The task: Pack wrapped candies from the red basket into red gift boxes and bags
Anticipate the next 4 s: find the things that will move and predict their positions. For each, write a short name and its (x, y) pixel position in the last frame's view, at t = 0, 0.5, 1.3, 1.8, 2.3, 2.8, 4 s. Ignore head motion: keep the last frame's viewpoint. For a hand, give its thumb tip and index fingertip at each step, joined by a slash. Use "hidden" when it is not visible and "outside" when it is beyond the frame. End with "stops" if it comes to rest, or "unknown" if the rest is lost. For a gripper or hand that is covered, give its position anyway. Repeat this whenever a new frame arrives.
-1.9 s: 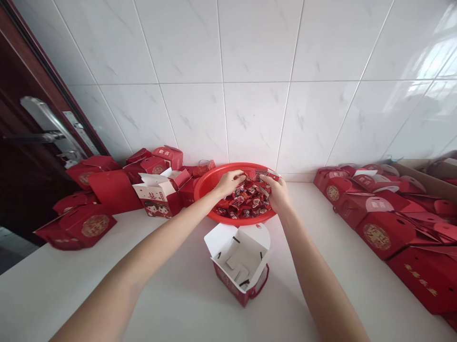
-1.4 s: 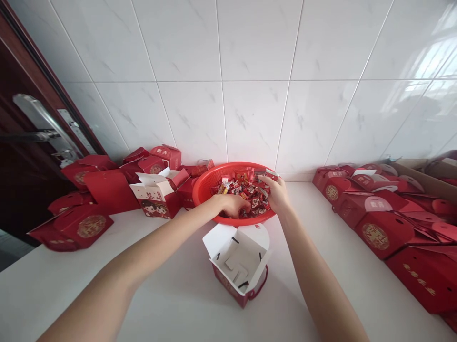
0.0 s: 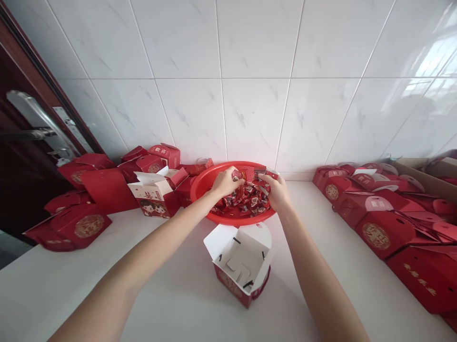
left hand: (242, 181)/(239, 178) (243, 187)/(244, 192) (245, 197)/(249, 191) (247, 175)/(244, 171) (249, 175)/(245, 177) (240, 205)/(251, 208) (243, 203)/(243, 207)

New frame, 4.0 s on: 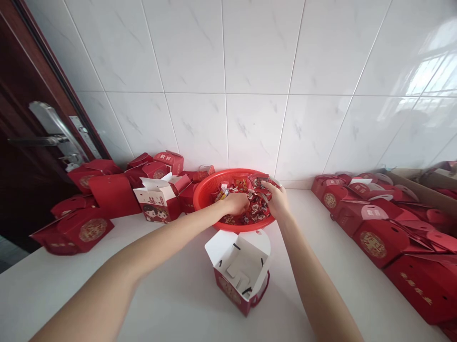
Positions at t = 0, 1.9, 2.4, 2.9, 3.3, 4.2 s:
handful of wrapped candies: (263, 184) (264, 185) (266, 180) (268, 197) (265, 204) (266, 209)
red wrapped candy: hidden hidden hidden hidden (223, 203) (236, 276)
right hand: (260, 181)/(263, 180) (260, 181)/(263, 179) (265, 178)/(267, 175) (270, 196)/(269, 189) (259, 200)/(259, 200) (260, 211)/(253, 207)

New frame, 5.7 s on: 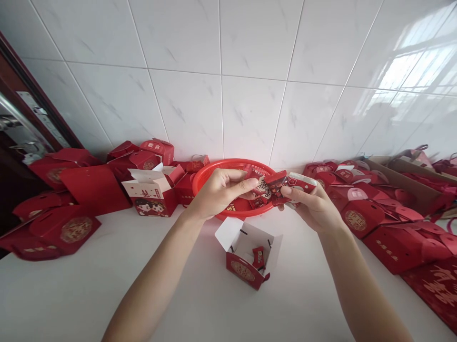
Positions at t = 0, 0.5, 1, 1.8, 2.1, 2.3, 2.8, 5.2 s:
red gift box with gold emblem and cord handles: (248, 256) (248, 256) (248, 256) (251, 259) (257, 264) (259, 270) (261, 270) hidden
handful of wrapped candies: (278, 187) (277, 187) (276, 191) (272, 229) (270, 224) (270, 225) (269, 230) (254, 265)
left hand: (264, 182)/(265, 190) (264, 189)/(261, 187) (264, 186)/(260, 190) (239, 253)/(239, 229) (236, 266)/(242, 240) (235, 268)/(247, 240) (237, 268)/(247, 238) unknown
right hand: (280, 188)/(280, 192) (279, 187)/(277, 190) (276, 192)/(274, 195) (263, 240)/(255, 241) (262, 232)/(250, 226) (263, 236)/(255, 228) (260, 243)/(254, 235) (262, 250)/(258, 262)

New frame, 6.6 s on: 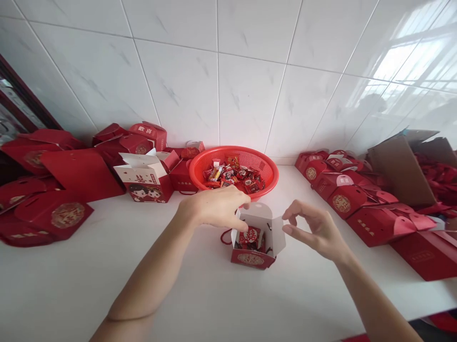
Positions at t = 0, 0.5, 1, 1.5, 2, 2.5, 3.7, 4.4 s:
red gift box with gold emblem and cord handles: (254, 242) (253, 245) (258, 240) (259, 237) (257, 234) (262, 229) (235, 248) (255, 240)
left hand: (247, 231)/(244, 216) (257, 225)/(260, 228) (257, 255)/(253, 201) (257, 239)/(255, 213) (257, 236)/(254, 222) (264, 225)/(257, 210) (253, 215)/(262, 183) (255, 227)/(250, 231)
right hand: (281, 225)/(283, 224) (270, 239)/(261, 235) (271, 239)/(263, 237) (286, 218)/(280, 215) (271, 229)/(264, 226) (281, 219)/(278, 222) (243, 208)/(257, 215) (252, 214)/(258, 217)

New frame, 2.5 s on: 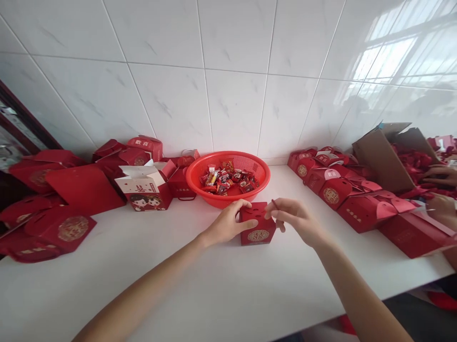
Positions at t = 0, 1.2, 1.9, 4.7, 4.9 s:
red gift box with gold emblem and cord handles: (256, 224) (229, 239) (250, 234) hidden hidden
left hand: (258, 221)/(252, 208) (240, 206)/(249, 180) (250, 223)/(246, 227) unknown
right hand: (271, 212)/(270, 216) (237, 206)/(248, 210) (244, 210)/(250, 212) (246, 254)/(241, 261) unknown

